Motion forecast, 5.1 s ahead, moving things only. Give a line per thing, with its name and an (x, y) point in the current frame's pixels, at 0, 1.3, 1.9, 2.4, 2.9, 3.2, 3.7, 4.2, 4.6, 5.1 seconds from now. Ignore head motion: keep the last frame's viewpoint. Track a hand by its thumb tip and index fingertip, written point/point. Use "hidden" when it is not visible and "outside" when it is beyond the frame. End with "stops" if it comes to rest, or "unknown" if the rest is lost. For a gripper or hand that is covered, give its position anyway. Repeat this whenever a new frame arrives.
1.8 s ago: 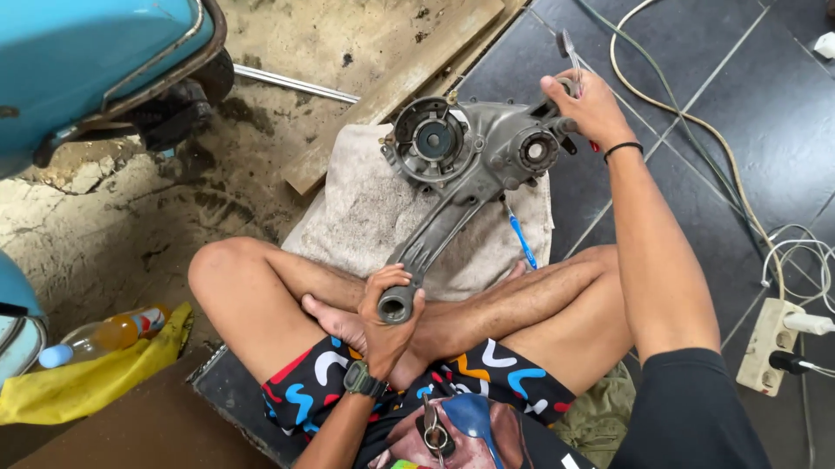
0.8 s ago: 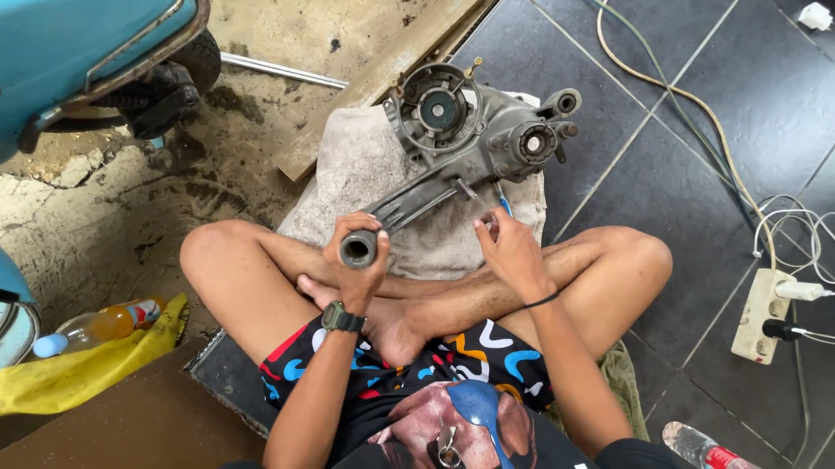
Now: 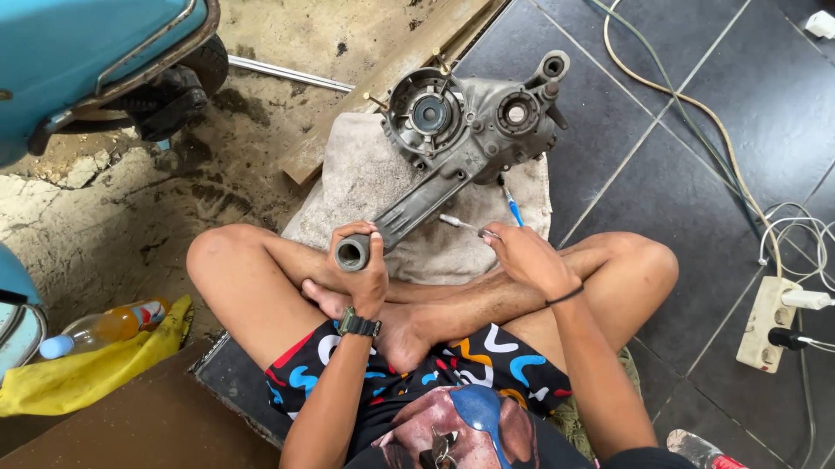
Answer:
grey metal engine crankcase: (459, 150) (466, 158) (482, 158) (493, 153) (485, 148) (485, 143) (488, 141) (495, 139) (488, 141) (482, 154)
red-handled brush: (483, 232) (508, 243) (508, 243) (508, 243) (508, 243) (508, 243) (508, 243) (508, 243) (508, 243) (502, 251)
cylindrical metal socket: hidden hidden (601, 301) (589, 233) (566, 160) (564, 141) (564, 138) (569, 141) (557, 142) (557, 142)
left hand: (379, 229)/(372, 235) (385, 228)/(378, 231) (396, 223)/(388, 227) (399, 221)/(390, 225) (393, 224)/(384, 229) (396, 223)/(386, 228) (398, 225)/(388, 228) (406, 227)/(394, 229) (410, 232)/(395, 228) (405, 242)/(391, 239)
right hand: (492, 239)/(487, 237) (759, 351)/(773, 319) (580, 313)/(624, 296) (559, 244)/(612, 223) (544, 175)/(582, 151) (540, 155)/(577, 134) (538, 149)/(578, 132) (542, 153)/(582, 139) (545, 169)/(578, 153) (504, 256)/(510, 245)

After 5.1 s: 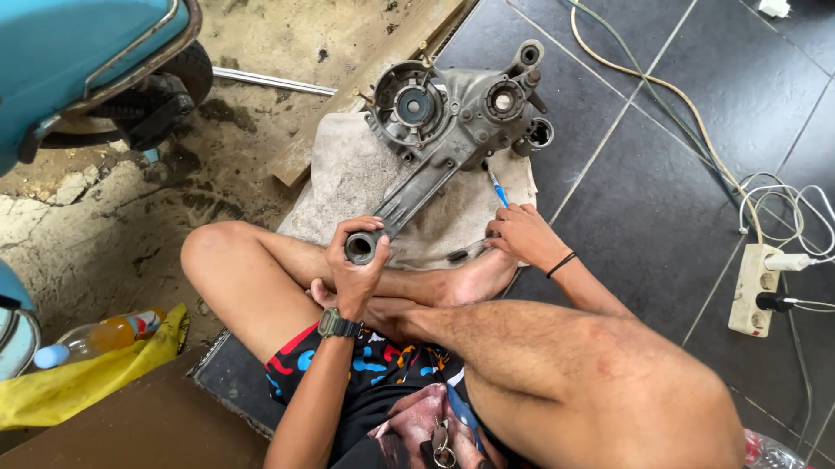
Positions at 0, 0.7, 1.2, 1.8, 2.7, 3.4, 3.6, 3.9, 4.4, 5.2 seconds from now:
grey metal engine crankcase: (457, 143) (449, 137) (446, 130) stops
red-handled brush: (485, 241) (450, 227) (418, 215) (428, 212) (428, 212) (433, 191) (418, 217) (430, 188) (425, 184) (404, 205)
left hand: (389, 234)/(375, 231) (382, 234)/(372, 234) (374, 226)/(366, 226) (379, 225)/(368, 226) (377, 227)/(368, 227) stops
right hand: (488, 247)/(494, 236) (537, 211)/(539, 221) (430, 231)/(419, 237) (431, 219)/(417, 211) (430, 217)/(414, 214) (443, 201)/(427, 203) (423, 223)/(412, 223) (441, 203)/(426, 188) (441, 208)/(420, 179) (425, 229)/(399, 204)

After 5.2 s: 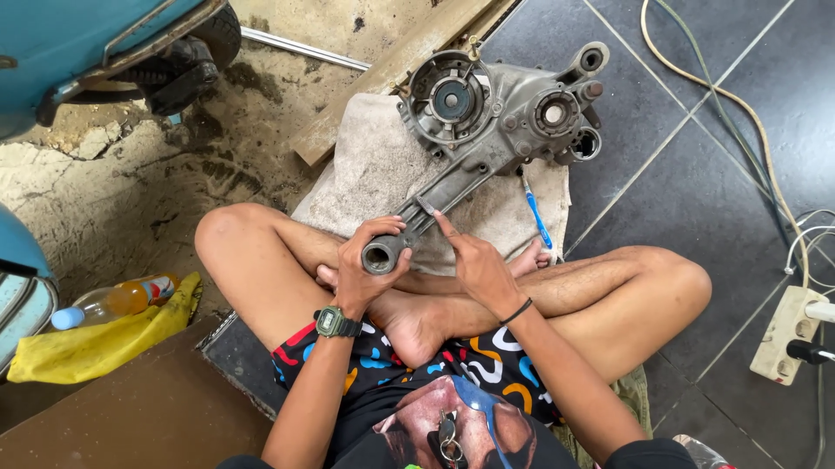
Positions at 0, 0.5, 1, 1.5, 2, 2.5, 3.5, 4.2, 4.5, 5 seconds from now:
red-handled brush: (440, 219) (468, 196) (472, 200) (476, 191) (457, 207) (463, 202) (465, 202) (465, 207) (475, 200) (446, 219)
right hand: (457, 242)/(435, 212) (484, 223)/(463, 190) (484, 222)/(464, 190) (484, 211)/(470, 182) (469, 221)/(449, 197) (474, 220)/(456, 194) (475, 221)/(459, 194) (476, 225)/(458, 201) (479, 218)/(465, 192) (458, 233)/(437, 209)

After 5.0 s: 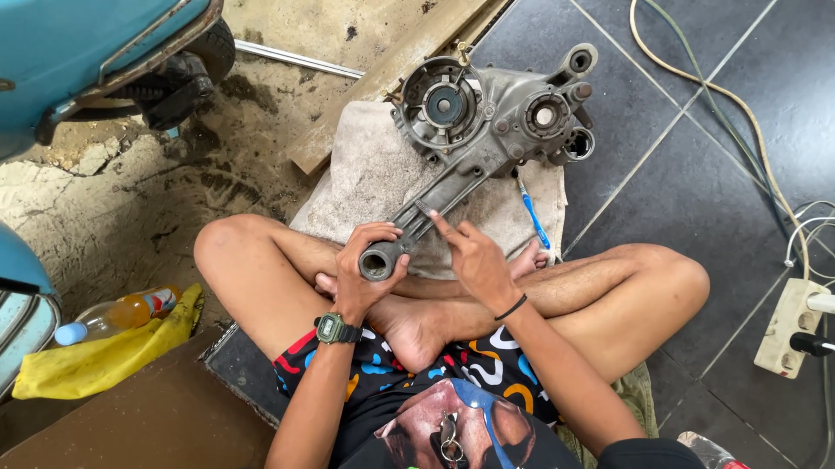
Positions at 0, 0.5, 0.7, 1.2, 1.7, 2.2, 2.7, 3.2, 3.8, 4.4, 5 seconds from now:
red-handled brush: (440, 221) (461, 193) (446, 208) (424, 217) (422, 221) (418, 224) (429, 215) (448, 218) (432, 238) (440, 230) (435, 235)
left hand: (408, 250)/(395, 240) (409, 250)/(396, 239) (408, 251)/(395, 240) (407, 249)/(392, 235) (405, 249)/(380, 227) (408, 249)/(385, 236) stops
right hand: (452, 235)/(430, 211) (474, 210)/(455, 197) (460, 218)/(438, 198) (440, 230)/(413, 208) (434, 232)/(411, 219) (433, 238)/(408, 217) (443, 231)/(422, 209) (460, 233)/(445, 234) (448, 256)/(424, 236) (460, 248)/(433, 225) (450, 254)/(427, 228)

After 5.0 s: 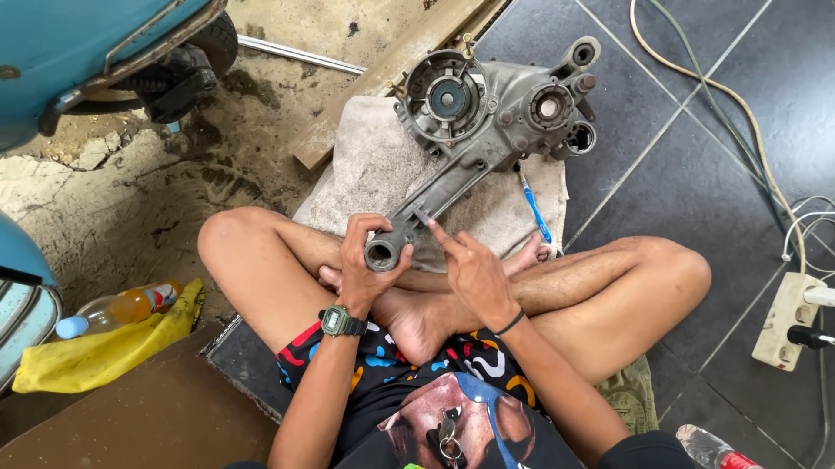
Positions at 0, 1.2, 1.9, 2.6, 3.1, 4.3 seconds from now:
red-handled brush: (436, 229) (456, 229) (472, 210) (469, 214) (464, 211) (447, 218)
right hand: (451, 249)/(428, 222) (473, 244)/(442, 219) (487, 227)/(463, 204) (489, 230)/(463, 209) (481, 228)/(456, 204) (461, 231)/(439, 208)

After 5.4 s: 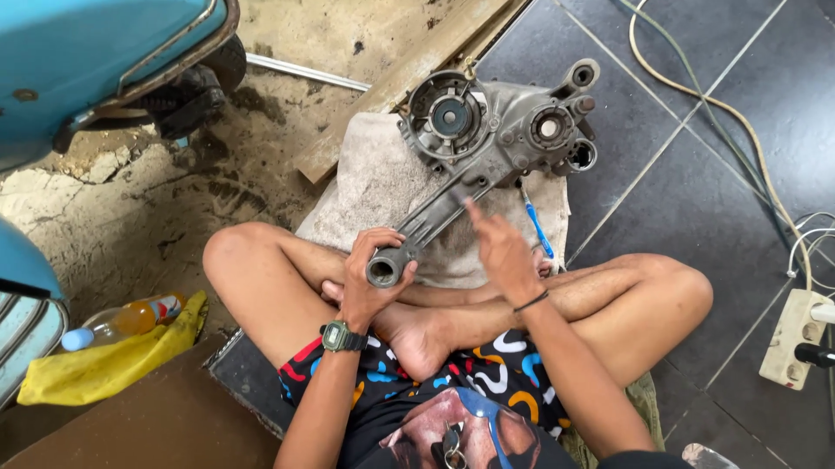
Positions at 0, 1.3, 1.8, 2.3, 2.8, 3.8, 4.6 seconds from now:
red-handled brush: (474, 210) (466, 213) (441, 236) (472, 207) (443, 235) (442, 241) (474, 207)
right hand: (486, 228)/(467, 211) (481, 238)/(459, 204) (463, 260)/(432, 226) (488, 235)/(463, 197) (464, 259)/(436, 223) (461, 260)/(434, 227) (491, 236)/(469, 198)

